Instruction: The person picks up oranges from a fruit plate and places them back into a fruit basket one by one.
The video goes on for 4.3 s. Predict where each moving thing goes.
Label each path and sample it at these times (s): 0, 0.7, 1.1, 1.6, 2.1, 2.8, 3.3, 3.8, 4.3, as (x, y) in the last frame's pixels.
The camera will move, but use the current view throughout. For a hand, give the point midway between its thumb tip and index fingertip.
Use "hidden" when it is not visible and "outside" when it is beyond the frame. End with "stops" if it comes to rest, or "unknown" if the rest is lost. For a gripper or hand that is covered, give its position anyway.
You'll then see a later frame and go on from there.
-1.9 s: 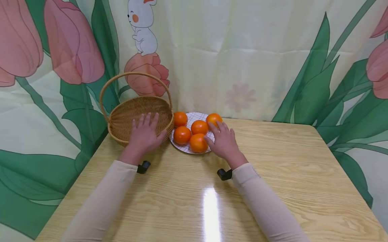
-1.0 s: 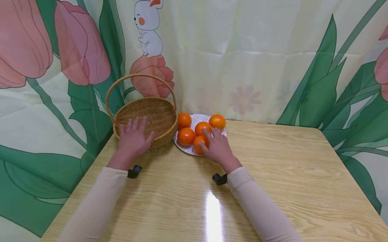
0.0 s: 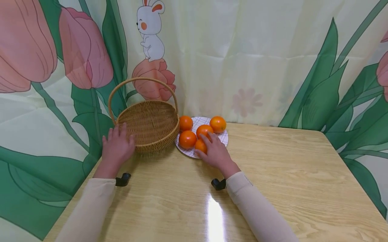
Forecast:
orange: (202, 147) (202, 147) (202, 144) (199, 133) (187, 123) (166, 118) (155, 122) (151, 123) (137, 122)
left hand: (129, 129) (119, 129) (119, 128) (119, 129) (119, 131) (119, 133) stops
right hand: (200, 143) (200, 146) (201, 144) (198, 133) (188, 124) (168, 120) (160, 125) (157, 127) (165, 125)

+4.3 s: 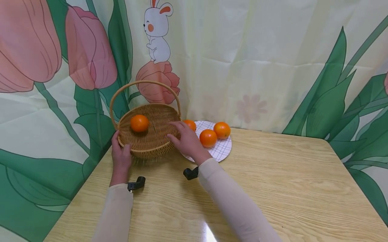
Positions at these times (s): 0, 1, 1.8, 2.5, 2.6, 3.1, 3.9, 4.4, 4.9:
orange: (191, 145) (188, 145) (188, 144) (189, 139) (190, 139) (192, 135) (188, 126) (183, 122) (177, 121)
right hand: (170, 130) (187, 137) (185, 143) (188, 139) (189, 138) (192, 133) (189, 124) (184, 121) (177, 120)

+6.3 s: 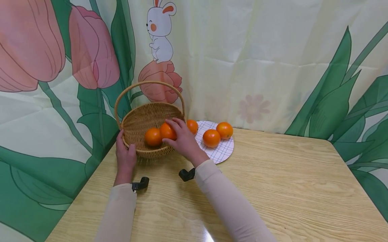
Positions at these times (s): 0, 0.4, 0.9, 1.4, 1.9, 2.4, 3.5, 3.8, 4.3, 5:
orange: (169, 131) (169, 134) (159, 141) stops
right hand: (165, 130) (166, 134) (167, 133) (176, 131) (188, 131) (196, 132) (206, 135) (207, 136) (207, 138) (206, 139)

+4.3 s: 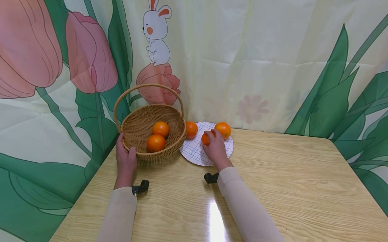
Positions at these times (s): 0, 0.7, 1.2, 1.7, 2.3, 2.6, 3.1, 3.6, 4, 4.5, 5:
orange: (209, 138) (208, 139) (205, 137) (201, 134) (196, 129) (192, 127) (187, 125) (181, 125) (176, 125) (172, 127) (172, 131)
right hand: (205, 139) (205, 141) (201, 138) (197, 133) (191, 130) (188, 128) (183, 127) (177, 126) (173, 126) (169, 128) (169, 132)

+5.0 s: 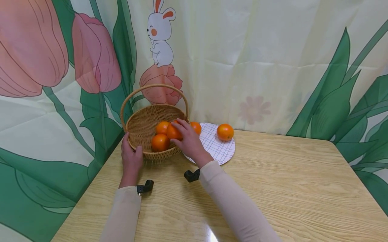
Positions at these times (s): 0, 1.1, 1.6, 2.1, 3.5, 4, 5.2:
orange: (175, 131) (170, 141) stops
right hand: (172, 132) (179, 132) (185, 130) (191, 128) (204, 126) (208, 127) (218, 129)

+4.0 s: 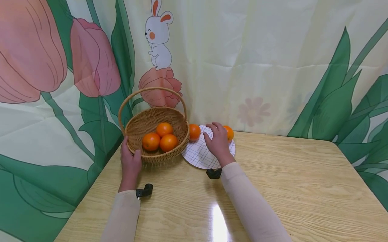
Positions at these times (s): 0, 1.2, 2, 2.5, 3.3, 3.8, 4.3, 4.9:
orange: (226, 134) (223, 133) (224, 134) (224, 134) (224, 133) (217, 132) (212, 130) (207, 129)
right hand: (207, 129) (217, 131) (223, 134) (223, 135) (223, 135) (217, 133) (212, 132) (207, 132)

